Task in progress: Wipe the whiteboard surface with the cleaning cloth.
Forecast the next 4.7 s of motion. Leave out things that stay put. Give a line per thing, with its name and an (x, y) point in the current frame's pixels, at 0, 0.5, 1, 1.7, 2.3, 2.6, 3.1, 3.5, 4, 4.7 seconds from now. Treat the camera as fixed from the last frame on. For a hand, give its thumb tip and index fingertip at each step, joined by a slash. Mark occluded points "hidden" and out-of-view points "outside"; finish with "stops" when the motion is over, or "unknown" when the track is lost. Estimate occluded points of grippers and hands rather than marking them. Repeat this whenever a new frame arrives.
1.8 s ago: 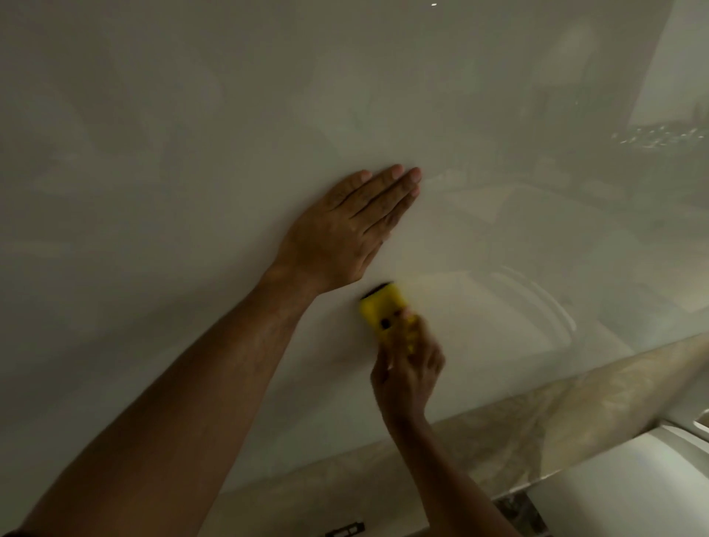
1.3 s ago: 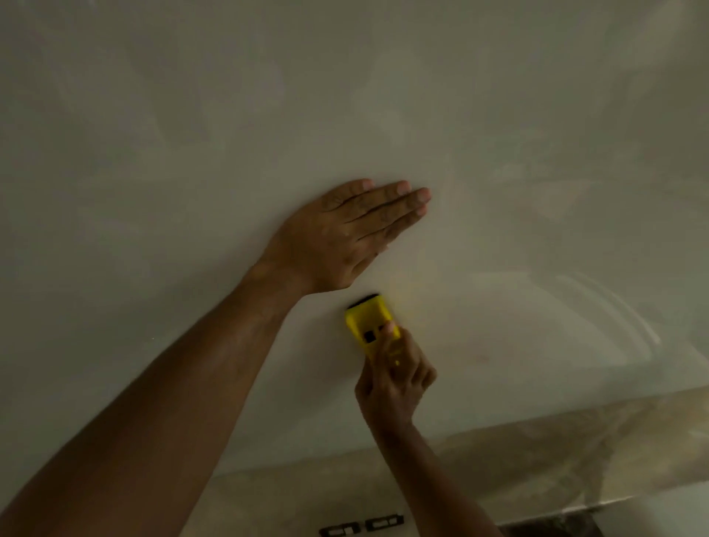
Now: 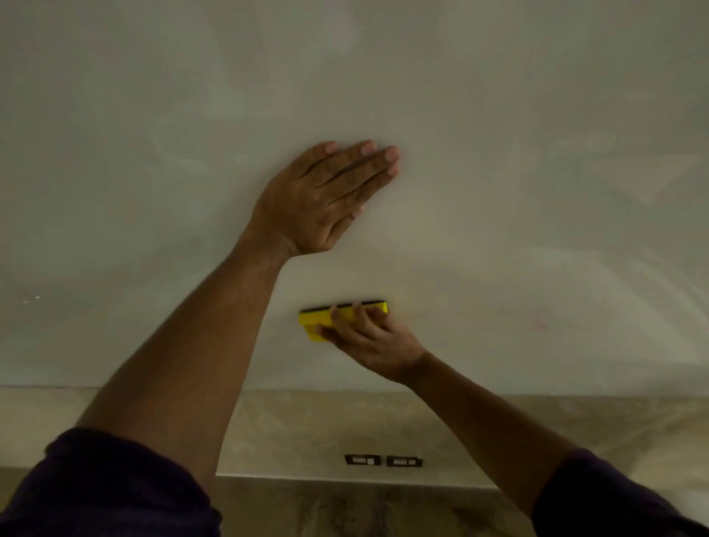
yellow whiteboard eraser: (345, 320) (376, 307) (383, 300) (420, 326) (427, 346) (453, 329) (455, 359) (488, 323) (504, 332) (611, 342)
left hand: (355, 192)/(386, 151) (358, 195)/(387, 152) (363, 197)/(393, 153) (407, 239)/(438, 206) (471, 251)/(522, 234) (478, 250)/(524, 233) (475, 246)/(523, 227) (477, 251)/(526, 229) (479, 248)/(529, 225) (480, 247)/(533, 222)
right hand: (343, 334)/(321, 320) (381, 326)/(356, 313) (386, 311)/(360, 297) (436, 330)/(408, 318) (433, 358)/(413, 341) (447, 340)/(432, 320) (456, 363)/(435, 354) (515, 329)/(493, 309) (488, 342)/(532, 326) (575, 355)/(639, 349)

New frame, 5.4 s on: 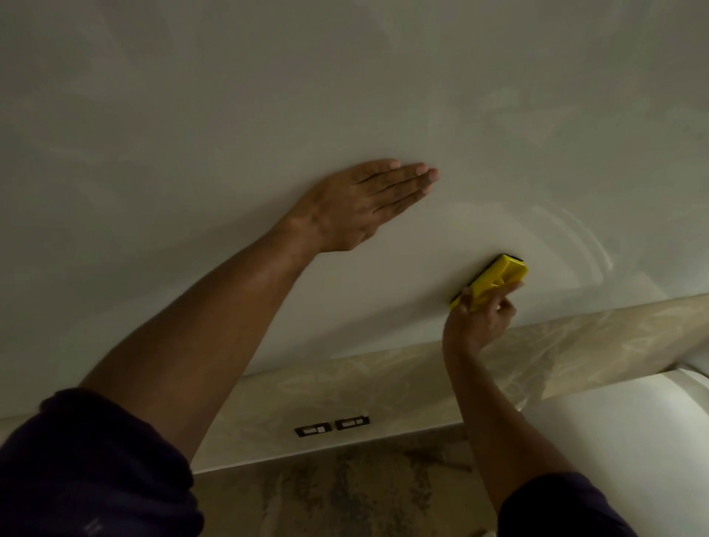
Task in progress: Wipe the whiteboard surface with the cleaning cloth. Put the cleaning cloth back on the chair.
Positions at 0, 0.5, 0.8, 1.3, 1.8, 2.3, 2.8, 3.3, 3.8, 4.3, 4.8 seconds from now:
yellow whiteboard eraser: (490, 283) (514, 272) (477, 285) (438, 286) (363, 309) (300, 340) (202, 317) (346, 297) (453, 267) (530, 303) (671, 395)
left hand: (379, 207)/(427, 180) (437, 200)/(485, 178) (435, 203)/(483, 176) (423, 204)/(470, 189) (349, 208)/(393, 190) (255, 213)/(283, 186) (198, 207)/(221, 176) (201, 208)/(226, 168) (343, 222)/(396, 187) (489, 280)/(538, 263) (627, 368)/(672, 336)
right hand: (466, 296)/(516, 286) (481, 287)/(534, 276) (460, 294)/(502, 276) (445, 303)/(478, 276) (373, 316)/(356, 297) (295, 349)/(274, 342) (207, 330)/(181, 323) (377, 305)/(358, 281) (440, 282)/(480, 253) (520, 311)/(572, 282) (664, 424)/outside

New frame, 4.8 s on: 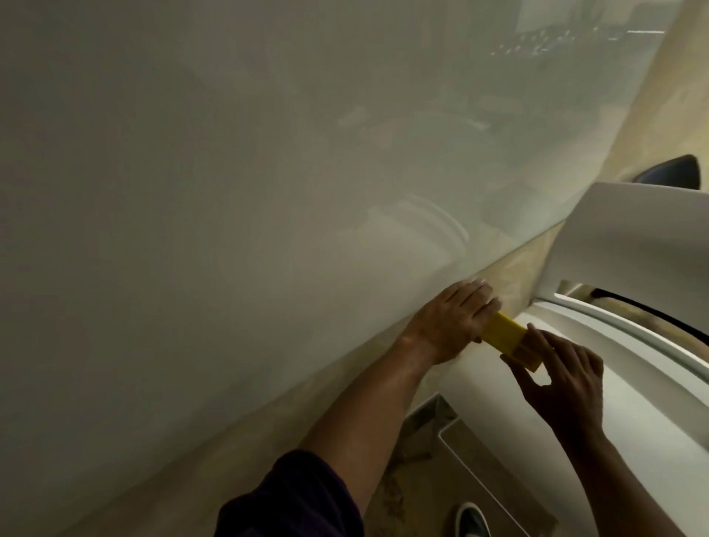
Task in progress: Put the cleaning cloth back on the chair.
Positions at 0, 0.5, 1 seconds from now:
yellow whiteboard eraser: (507, 337) (578, 380) (601, 424)
left hand: (475, 327)/(493, 290) (543, 380)/(563, 356) (567, 434)/(586, 407)
right hand: (511, 361)/(536, 329) (580, 422)/(610, 397) (611, 451)/(628, 434)

